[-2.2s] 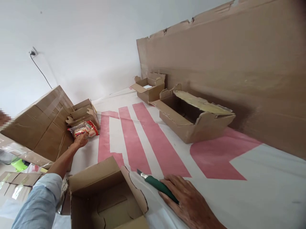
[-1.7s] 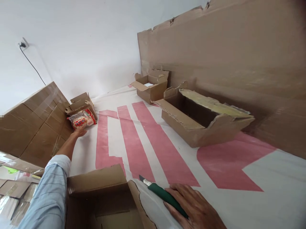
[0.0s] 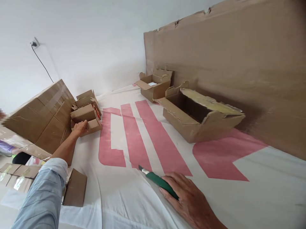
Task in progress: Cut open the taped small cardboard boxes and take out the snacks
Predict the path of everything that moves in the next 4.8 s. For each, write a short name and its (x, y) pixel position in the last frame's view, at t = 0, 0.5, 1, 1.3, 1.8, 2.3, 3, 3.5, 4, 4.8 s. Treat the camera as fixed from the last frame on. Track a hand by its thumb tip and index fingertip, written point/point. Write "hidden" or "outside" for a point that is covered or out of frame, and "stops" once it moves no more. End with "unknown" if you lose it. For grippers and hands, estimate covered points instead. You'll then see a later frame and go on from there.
green utility knife: (159, 183) (159, 183) (159, 183) (159, 181) (164, 181) (131, 190) (133, 192) (136, 198) (105, 200) (90, 201)
small cardboard box with wide tape: (72, 186) (72, 186) (72, 186) (64, 187) (95, 208) (96, 208) (97, 215) (99, 215) (100, 218) hidden
left hand: (88, 130)/(87, 126) (89, 124)/(87, 118) (55, 174)/(66, 145) (47, 204)/(63, 166) (82, 206)/(78, 180) (66, 211)/(70, 202) (65, 215)/(70, 204) (71, 221)/(75, 207) (75, 228)/(78, 208) unknown
right hand: (163, 184)/(161, 181) (163, 183)/(160, 180) (163, 191)/(162, 187) (161, 188)/(161, 184) (162, 190)/(163, 184) (128, 203)/(127, 193) (130, 211)/(130, 198) (131, 217)/(132, 203) (102, 213)/(105, 204) (83, 205)/(97, 216)

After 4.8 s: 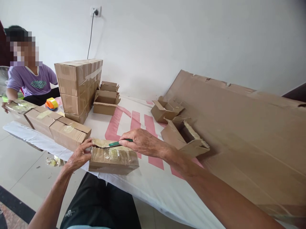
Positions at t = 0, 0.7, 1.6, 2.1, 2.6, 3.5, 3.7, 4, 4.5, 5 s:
green utility knife: (117, 144) (145, 146) (160, 164) (161, 171) (162, 179) stops
small cardboard box with wide tape: hidden (114, 157) (120, 155) (123, 157) (126, 162) (129, 163) (128, 159) (123, 157) (121, 156) (121, 156)
purple packet: hidden hidden (136, 158) (136, 158) (123, 161) (124, 163) (131, 160) (149, 151) (145, 146) (128, 114)
right hand: (120, 141)/(125, 150) (148, 143)/(150, 148) (145, 156)/(141, 149) (146, 155)/(145, 157) (125, 159)/(132, 163) (125, 157)/(130, 155) unknown

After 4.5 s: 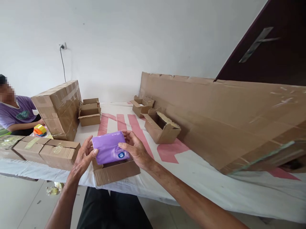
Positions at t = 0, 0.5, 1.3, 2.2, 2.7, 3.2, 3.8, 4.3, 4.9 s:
small cardboard box with wide tape: (116, 169) (116, 169) (116, 169) (116, 169) (116, 169) (113, 162) (90, 127) (91, 117) (92, 121)
purple packet: (110, 148) (98, 126) (98, 126) (95, 124) (97, 119) (100, 117) hidden hidden hidden
small cardboard box with tape strip: (60, 154) (60, 154) (60, 154) (60, 154) (60, 154) (60, 154) (60, 154) (60, 154) (71, 158)
left hand: (97, 149)/(94, 135) (91, 123)/(90, 118) (94, 124)/(92, 118) (93, 124)/(92, 121) (96, 120)/(94, 116) (118, 174)/(118, 160) (92, 131)/(90, 128) (93, 122)/(92, 119) (66, 167)/(75, 144)
right hand: (119, 143)/(120, 133) (108, 131)/(107, 125) (105, 132)/(106, 126) (135, 137)/(131, 139) (133, 141)/(130, 142) (134, 142)/(132, 142) (135, 142)/(133, 142) (134, 143)/(133, 143) (135, 153)/(135, 150)

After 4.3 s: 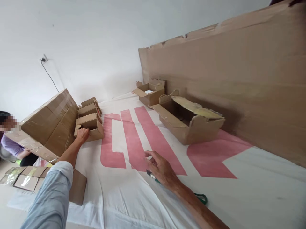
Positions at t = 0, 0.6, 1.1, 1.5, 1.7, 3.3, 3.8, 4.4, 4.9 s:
green utility knife: (176, 189) (176, 189) (171, 184) (167, 181) (150, 182) (93, 191) (115, 181) (140, 168) (152, 200)
small cardboard box with wide tape: (89, 128) (88, 135) stops
small cardboard box with tape strip: (74, 186) (71, 189) (107, 199) (106, 200) (105, 201) (102, 202) (102, 202) (101, 202) (101, 207)
left hand: (92, 135)/(90, 131) (63, 208)/(72, 171) (118, 209)/(107, 180) (75, 193)/(79, 186) (78, 197)/(83, 192) (81, 199)/(86, 192) (82, 197)/(87, 191) (81, 200)/(87, 190) outside/(82, 175)
right hand: (145, 158)/(144, 157) (150, 172)/(150, 166) unknown

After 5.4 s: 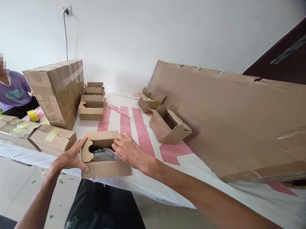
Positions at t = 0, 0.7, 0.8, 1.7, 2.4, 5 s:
green utility knife: (143, 162) (149, 165) stops
green and clear snack bag: (104, 155) (106, 156) (106, 156) (112, 135) (94, 112) (92, 119)
left hand: (89, 170)/(89, 136) (93, 171)/(90, 137) (93, 171)/(91, 137) (101, 150)/(96, 124) (97, 125)/(95, 115) (82, 98)/(85, 101)
right hand: (116, 149)/(115, 150) (121, 158)/(122, 159) (119, 155)/(122, 159) (118, 115)/(126, 118) (110, 108)/(107, 99) (95, 118)/(95, 111)

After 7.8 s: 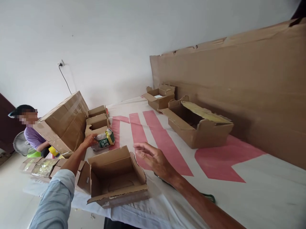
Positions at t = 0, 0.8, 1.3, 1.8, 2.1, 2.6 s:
small cardboard box with tape strip: (118, 178) (118, 178) (118, 178) (118, 178) (118, 178) (121, 193)
green and clear snack bag: (103, 140) (102, 133) (103, 129) (103, 125) stops
right hand: (135, 151)/(132, 148) (139, 160)/(137, 161) (140, 161)/(138, 162) (141, 161)/(138, 161) (140, 162)/(137, 163) (140, 163)/(138, 165)

